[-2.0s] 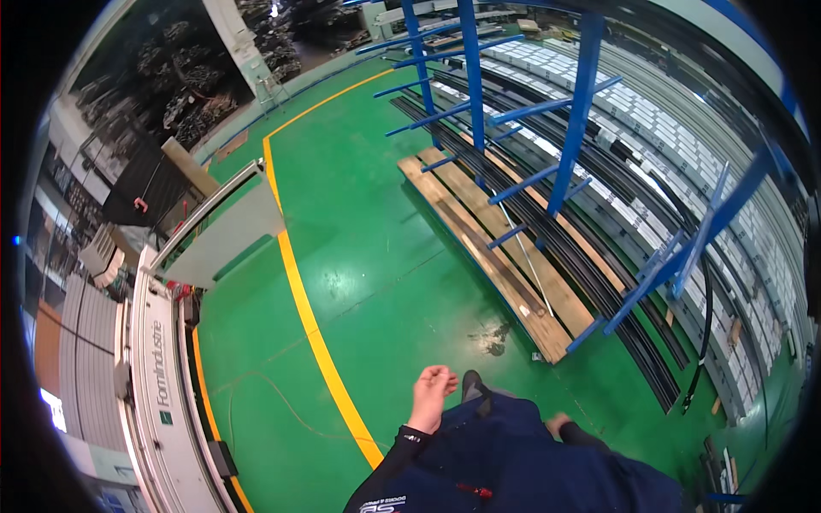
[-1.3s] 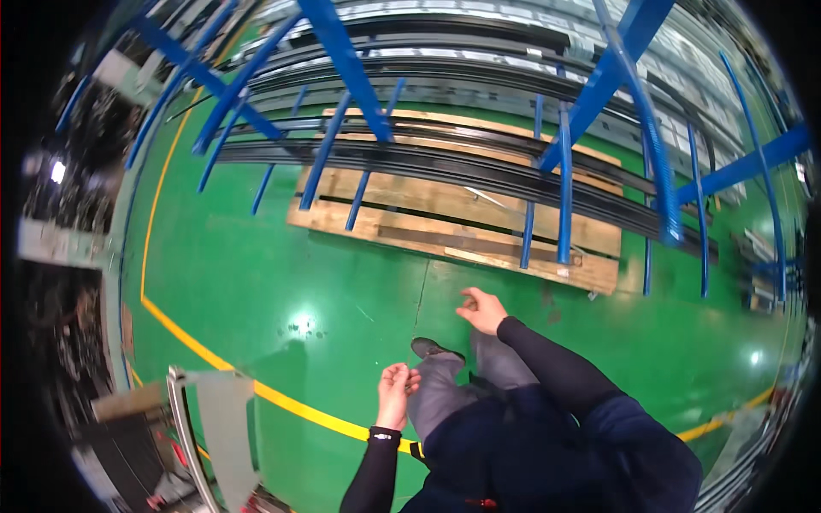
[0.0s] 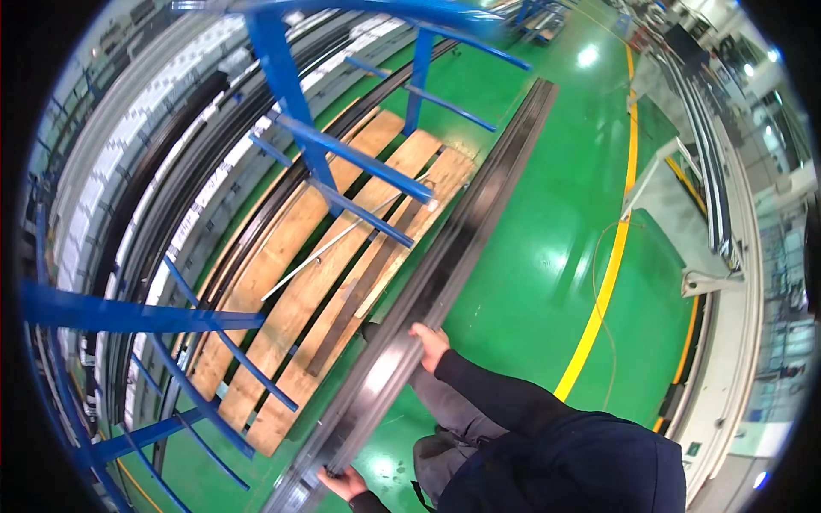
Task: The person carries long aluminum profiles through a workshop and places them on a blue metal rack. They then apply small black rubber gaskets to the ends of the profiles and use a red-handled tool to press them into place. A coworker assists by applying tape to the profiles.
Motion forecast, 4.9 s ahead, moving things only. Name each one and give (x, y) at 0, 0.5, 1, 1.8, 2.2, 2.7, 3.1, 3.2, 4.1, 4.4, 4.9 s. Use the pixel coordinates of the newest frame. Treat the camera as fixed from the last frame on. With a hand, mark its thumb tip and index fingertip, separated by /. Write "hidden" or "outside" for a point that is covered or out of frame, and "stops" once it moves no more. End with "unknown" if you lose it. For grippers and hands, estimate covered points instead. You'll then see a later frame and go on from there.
long black aluminum profile: (408, 327) (604, 376) (784, 220) (752, 83) (709, 36) (680, 8) (666, 2) outside outside outside outside
left hand: (320, 469)/(321, 460) outside (780, 304)/(795, 282) (741, 76)/(745, 71) (701, 27)/(704, 24) (678, 4)/(679, 2) (662, 1)/outside outside outside outside outside
right hand: (411, 330)/(415, 328) (639, 427)/(623, 421) unknown

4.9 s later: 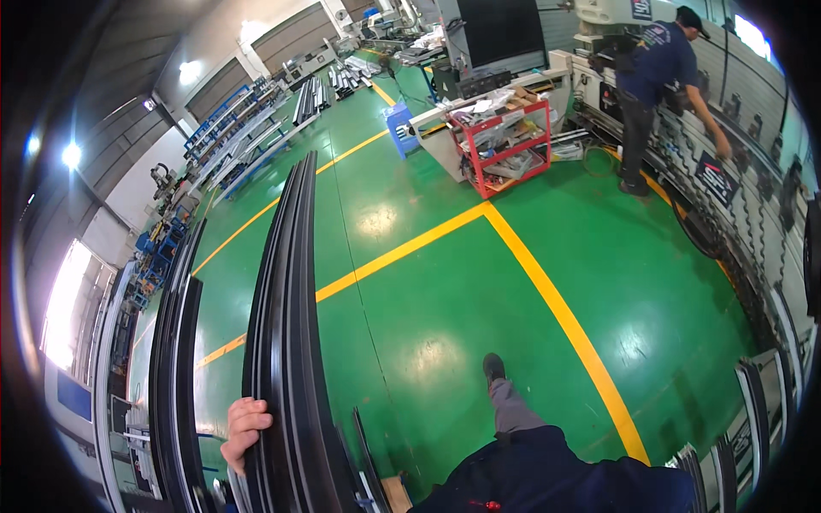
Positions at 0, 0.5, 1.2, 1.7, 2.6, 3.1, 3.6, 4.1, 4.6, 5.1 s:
long black aluminum profile: (285, 378) (294, 150) (314, 81) (313, 73) (327, 54) (344, 40) (366, 27) (396, 15) (425, 6) outside
left hand: (264, 448)/(251, 433) (276, 165)/(274, 166) (308, 83)/(305, 84) (309, 74)/(306, 75) (320, 58)/(319, 56) (334, 42)/(334, 40) (357, 30)/(357, 28) (386, 16)/(386, 14) (417, 8)/(418, 6) outside
right hand: (573, 459)/(579, 464) (439, 174)/(445, 176) (414, 167)/(416, 173) (383, 115)/(388, 117) (361, 77)/(365, 79) (374, 88)/(375, 93) (393, 55)/(396, 58) (410, 68)/(412, 71) (443, 35)/(445, 37) (459, 43)/(459, 46)

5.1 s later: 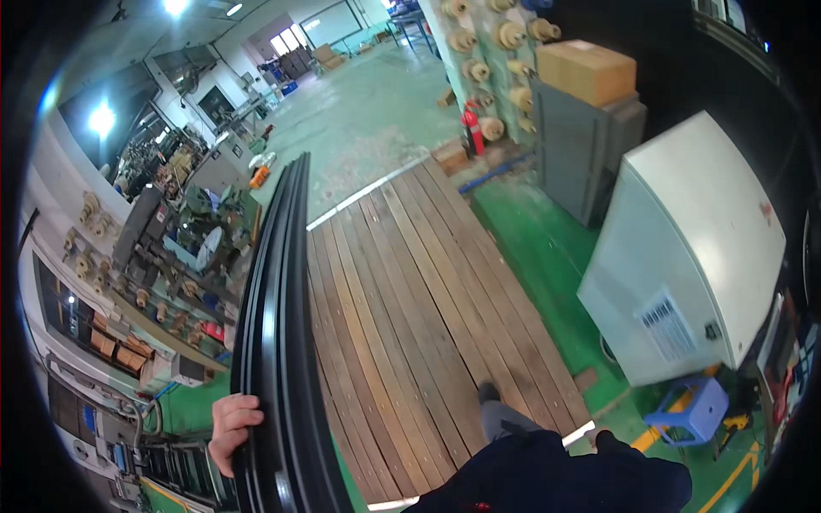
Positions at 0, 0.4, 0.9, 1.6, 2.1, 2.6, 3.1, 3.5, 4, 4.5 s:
long black aluminum profile: (276, 366) (259, 149) (279, 74) (305, 35) (333, 24) (355, 14) (382, 3) outside outside outside
left hand: (251, 458)/(239, 435) (239, 174)/(232, 168) (266, 80)/(263, 82) (295, 38)/(293, 39) (323, 27)/(322, 27) (346, 16)/(345, 17) (374, 4)/(374, 5) outside outside outside
right hand: (584, 436)/(592, 436) (413, 234)/(421, 237) (443, 225)/(452, 231) (379, 99)/(385, 103) (390, 97)/(392, 100) (402, 61)/(406, 65) (410, 69)/(413, 74) (438, 32)/(440, 34) (447, 43)/(447, 46) (497, 17)/(497, 19)

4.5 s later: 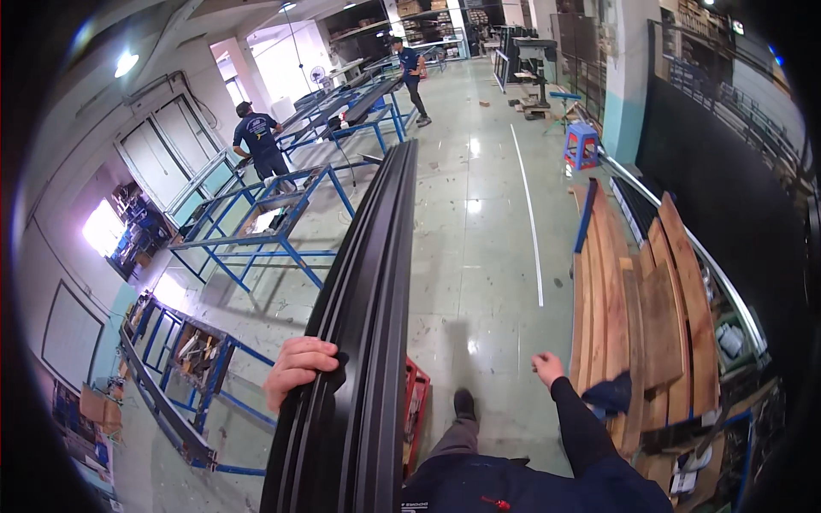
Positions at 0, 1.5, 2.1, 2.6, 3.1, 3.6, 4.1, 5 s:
long black aluminum profile: (355, 340) (422, 64) (431, 56) (430, 49) (435, 46) (432, 45) (433, 45) (419, 53)
left hand: (327, 387)/(311, 375) (417, 66)/(417, 65) (428, 57)/(426, 57) (428, 49)/(427, 50) (433, 46)/(432, 47) (431, 45)/(430, 46) (432, 44)/(432, 45) (420, 45)/(420, 47)
right hand: (534, 358)/(534, 361) (490, 183)/(496, 189) (480, 116)/(482, 119) (475, 127)/(478, 129) (471, 98)/(473, 101) (466, 93)/(468, 95) (462, 72)/(465, 73) (422, 53)/(424, 55)

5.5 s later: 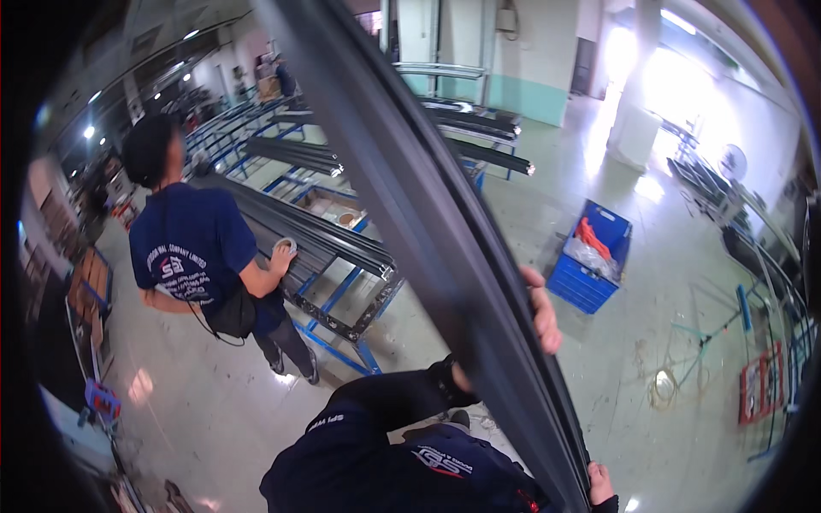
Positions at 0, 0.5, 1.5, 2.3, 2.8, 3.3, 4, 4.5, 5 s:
long black aluminum profile: (468, 295) (495, 216) (357, 198) (335, 194) (337, 193) (350, 204) (388, 213) (378, 223) (361, 222)
left hand: (505, 301)/(544, 276) (533, 226)/(548, 222) (374, 196)/(377, 188) (327, 191)/(334, 187) (313, 203)/(328, 196) (395, 222)/(396, 230) (451, 273)/(444, 279) (440, 320)/(437, 332) (441, 259)/(439, 279)
right hand: (592, 469)/(588, 477) (628, 356)/(627, 376) (552, 263)/(563, 270) (438, 222)/(455, 230) (412, 215)/(431, 216) (426, 228)/(437, 227) (492, 267)/(502, 264) (494, 281)/(499, 269) (493, 284)/(501, 271)

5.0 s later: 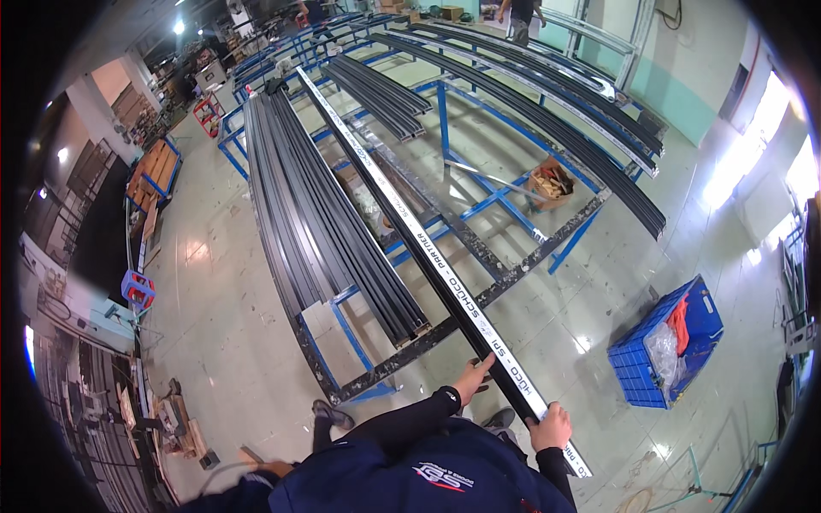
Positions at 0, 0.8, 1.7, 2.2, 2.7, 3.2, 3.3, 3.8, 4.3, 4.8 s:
long black aluminum profile: (417, 250) (528, 331) (493, 295) (514, 331) (521, 338) (530, 342) (524, 338) (523, 337) (501, 327) (557, 345)
left hand: (493, 356)/(484, 361) (475, 366)/(470, 371) (499, 339)/(493, 341) (486, 313)/(490, 322) (491, 317)/(488, 323) (485, 312)/(489, 319) (484, 313)/(488, 318) (484, 315)/(489, 320) (484, 317)/(490, 322) (571, 454)/(581, 440)
right hand: (531, 420)/(552, 410) (501, 399)/(521, 383) (526, 422)/(546, 409) (525, 421)/(546, 408) (528, 425)/(548, 410) (573, 444)/(587, 456) (575, 450)/(575, 455) (573, 452)/(566, 453) (600, 455)/(585, 465) (591, 445)/(559, 445)

